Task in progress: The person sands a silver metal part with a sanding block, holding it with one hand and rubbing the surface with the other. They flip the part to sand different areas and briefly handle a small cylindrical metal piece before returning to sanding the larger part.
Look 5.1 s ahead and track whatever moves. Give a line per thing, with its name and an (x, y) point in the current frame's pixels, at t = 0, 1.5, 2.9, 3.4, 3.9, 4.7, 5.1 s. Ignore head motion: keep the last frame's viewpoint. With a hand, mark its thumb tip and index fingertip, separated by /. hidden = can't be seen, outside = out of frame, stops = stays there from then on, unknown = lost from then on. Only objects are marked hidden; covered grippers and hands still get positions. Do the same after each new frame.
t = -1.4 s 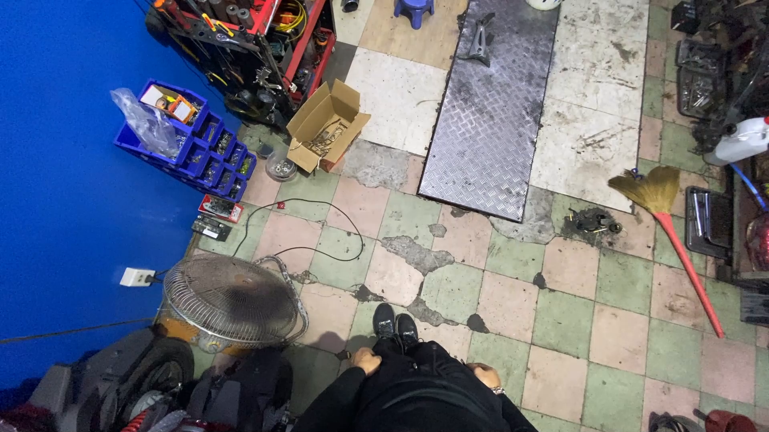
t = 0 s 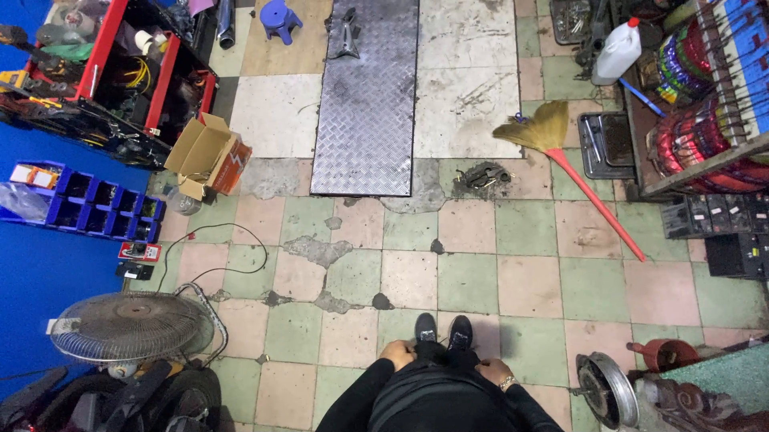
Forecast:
clear plastic cup with sandpaper pieces: (183, 199) (183, 199) (183, 199) (183, 199) (188, 163) (202, 81) (225, 9)
left hand: (415, 355)/(415, 345) (418, 273)/(412, 267) (232, 176)/(239, 179) (158, 171)/(158, 177) (186, 199)/(185, 205) (178, 67)/(182, 60) outside
right hand: (473, 365)/(476, 366) (511, 259)/(509, 252) (246, 168)/(248, 170) (154, 131)/(159, 132) (176, 161)/(182, 162) (184, 59)/(203, 61) outside/(235, 2)

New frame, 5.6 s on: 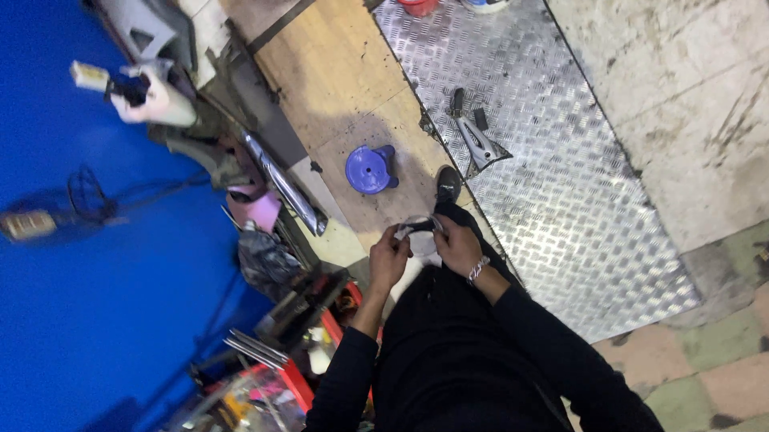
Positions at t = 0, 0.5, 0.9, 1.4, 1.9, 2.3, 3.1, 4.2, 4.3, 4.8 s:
black sanding block: (481, 118) (481, 118) (481, 118) (481, 118) (478, 120) (507, 141) (483, 158) (475, 148) stops
clear plastic cup with sandpaper pieces: (419, 236) (428, 118) (428, 86) (457, 56) stops
black rubber footpeg: (458, 102) (458, 102) (458, 102) (458, 102) (458, 102) (458, 102) hidden (418, 137) stops
left hand: (406, 238)/(404, 228) (420, 99)/(426, 94) (425, 70)/(429, 70) (451, 52)/(453, 50) (449, 52)/(451, 45) (456, 52)/(456, 47) (433, 134)/(439, 125) (439, 139)/(448, 139) stops
right hand: (437, 231)/(434, 216) (443, 122)/(452, 110) (436, 107)/(445, 108) (476, 122)/(481, 120) (472, 128)/(481, 122) (502, 147)/(521, 140) (483, 151)/(484, 161) (473, 137)/(473, 143) (474, 139)/(474, 144) (467, 137)/(466, 146)

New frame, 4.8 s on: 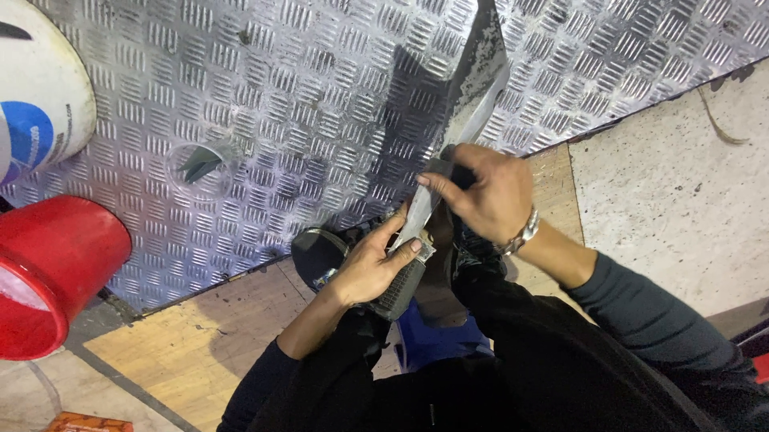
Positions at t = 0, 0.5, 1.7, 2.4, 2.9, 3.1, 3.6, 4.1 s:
silver metal footrest bracket: (464, 120) (453, 116) (467, 113) (459, 139) (469, 147) (481, 130) (495, 130) (488, 138)
black sanding block: (454, 172) (450, 155) (468, 154) (485, 122) (494, 123) (438, 197) (463, 179) (528, 96)
left hand: (416, 243)/(413, 203) (419, 242)/(412, 203) (416, 245)/(413, 210) (426, 242)/(420, 200) (416, 285)/(417, 204) (420, 286)/(418, 208) stops
right hand: (423, 173)/(448, 174) (415, 160)/(439, 163) (427, 160)/(448, 160) (450, 124)/(483, 126) (465, 118)/(513, 140) (412, 201)/(441, 202) (434, 174)/(462, 186) (492, 87)/(518, 88)

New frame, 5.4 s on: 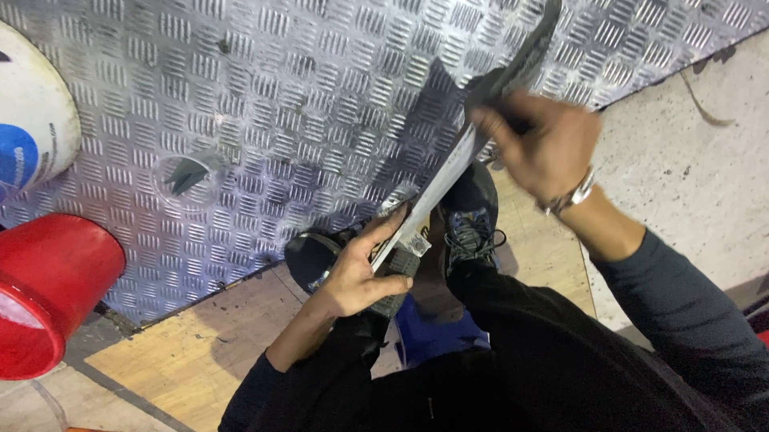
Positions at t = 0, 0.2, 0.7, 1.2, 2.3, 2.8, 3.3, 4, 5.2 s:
silver metal footrest bracket: (471, 130) (471, 129) (477, 125) (471, 125) (469, 129) (470, 134) (424, 103) (364, 89) (351, 92)
black sanding block: (502, 106) (505, 105) (485, 142) (493, 129) (487, 136) (500, 100) (476, 100) (441, 108) (440, 105)
black rubber footpeg: (395, 276) (397, 274) (394, 275) (397, 272) (397, 274) (394, 271) (365, 242) (348, 207) (356, 205)
left hand: (409, 285)/(406, 212) (410, 285)/(406, 211) (409, 286)/(406, 212) (410, 282)/(406, 211) (411, 284)/(407, 212) (412, 280)/(407, 209) (365, 242)/(387, 191) (336, 207)/(356, 153) (373, 210)/(346, 183)
right hand: (472, 106)/(497, 122) (475, 104)/(498, 120) (452, 142)/(473, 155) (456, 121)/(475, 142) (457, 129)/(474, 150) (468, 98)/(494, 113) (452, 93)/(494, 121) (446, 121)/(446, 97) (342, 153)/(352, 153)

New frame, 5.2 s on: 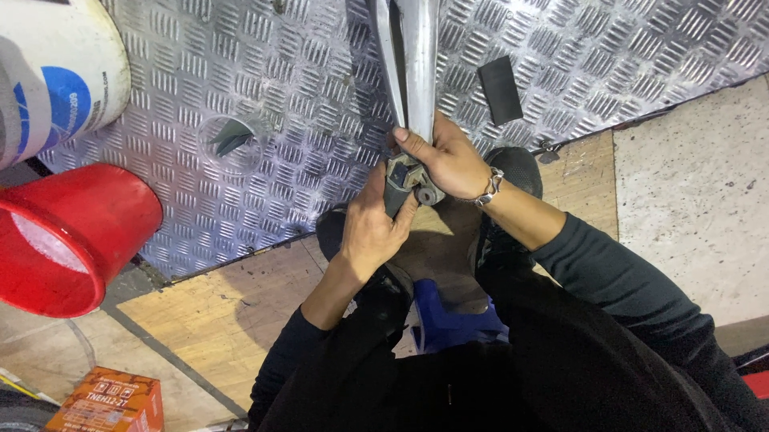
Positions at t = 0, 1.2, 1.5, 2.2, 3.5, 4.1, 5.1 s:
silver metal footrest bracket: (408, 66) (396, 44) (400, 36) (408, 33) (431, 30) (415, 52) (453, 48)
black rubber footpeg: (398, 186) (397, 163) (403, 138) (409, 136) (424, 176) (411, 185) (418, 195)
left hand: (415, 193)/(390, 162) (422, 188)/(411, 114) (425, 151)/(403, 108) (427, 141)/(411, 115) (390, 126)/(395, 121) (435, 155)/(434, 176) (447, 170)/(432, 201)
right hand: (392, 130)/(400, 131) (397, 114)/(414, 61) (407, 77)/(425, 29) (416, 81)/(430, 38) (433, 99)/(433, 89) (421, 118)/(429, 97) (435, 119)/(439, 114)

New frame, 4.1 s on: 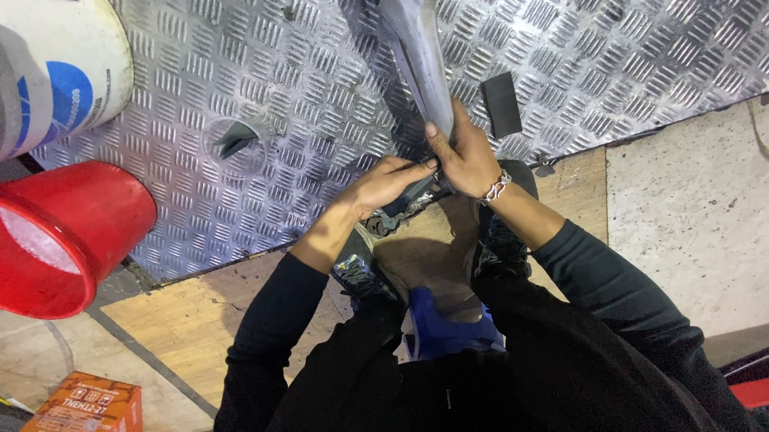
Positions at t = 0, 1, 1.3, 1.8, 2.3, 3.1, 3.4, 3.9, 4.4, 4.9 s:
silver metal footrest bracket: (422, 62) (462, 61) (447, 50) (502, 34) (418, 24) stops
black rubber footpeg: (411, 192) (420, 202) (418, 196) (348, 229) (368, 196) (416, 180) (407, 191) (338, 245) outside (171, 413)
left hand: (436, 163)/(433, 184) (450, 178)/(434, 207) (431, 201)/(427, 212) (340, 211)/(359, 208) (356, 183)/(363, 185) (382, 158)/(368, 148) (384, 164)/(376, 163) (293, 225)/(272, 217) outside outside/(78, 422)
right hand: (425, 126)/(432, 106) (440, 128)/(444, 123) (436, 123)/(435, 121) (483, 50)/(489, 51) (454, 86)/(464, 73) (428, 182)/(405, 140) (415, 195)/(398, 147) (344, 253)/(302, 201) outside/(43, 413) (184, 408)/(123, 387)

